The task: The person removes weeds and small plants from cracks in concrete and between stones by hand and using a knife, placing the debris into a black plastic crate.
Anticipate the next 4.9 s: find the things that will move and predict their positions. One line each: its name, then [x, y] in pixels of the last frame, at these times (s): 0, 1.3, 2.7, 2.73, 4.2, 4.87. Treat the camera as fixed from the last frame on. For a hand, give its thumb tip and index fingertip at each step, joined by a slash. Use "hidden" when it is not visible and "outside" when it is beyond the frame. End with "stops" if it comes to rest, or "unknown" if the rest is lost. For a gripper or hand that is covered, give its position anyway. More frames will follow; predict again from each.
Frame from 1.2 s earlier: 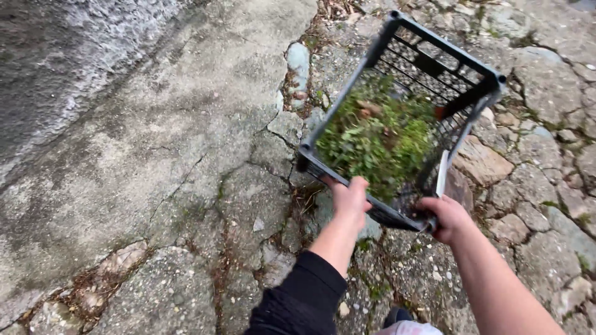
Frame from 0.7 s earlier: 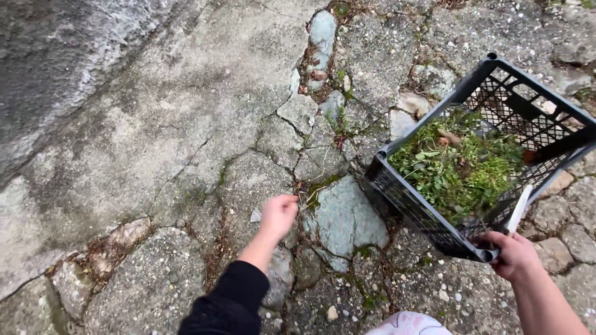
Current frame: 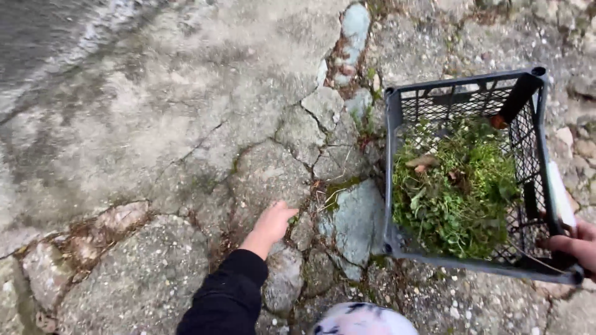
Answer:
black plastic crate: [473, 175] [469, 215] [487, 197] stops
knife: [562, 200] [546, 257] [545, 225] [543, 224] [459, 203] [459, 202]
small tuft of green weeds: [367, 128] [367, 128] [367, 128] [367, 128] [352, 126] [371, 133]
left hand: [280, 220]/[297, 211] [293, 218]/[296, 218] [363, 161]/[380, 143] [365, 159]/[382, 142] [364, 139]/[358, 135] [375, 134]/[373, 136]
right hand: [544, 242]/[541, 216] [520, 291]/[519, 262] [537, 240]/[532, 250] [522, 234]/[519, 242] [468, 212]/[471, 233] [469, 213]/[472, 233]

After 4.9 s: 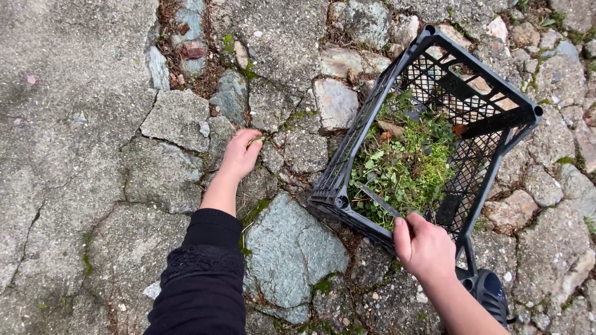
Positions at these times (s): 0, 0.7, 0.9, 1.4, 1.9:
small tuft of green weeds: [256, 140] [243, 131] [232, 132] [244, 161] [235, 190]
left hand: [259, 140]/[261, 141] [257, 149]/[256, 143] [242, 154]/[247, 152] [256, 159]/[250, 159] [251, 188]/[254, 186]

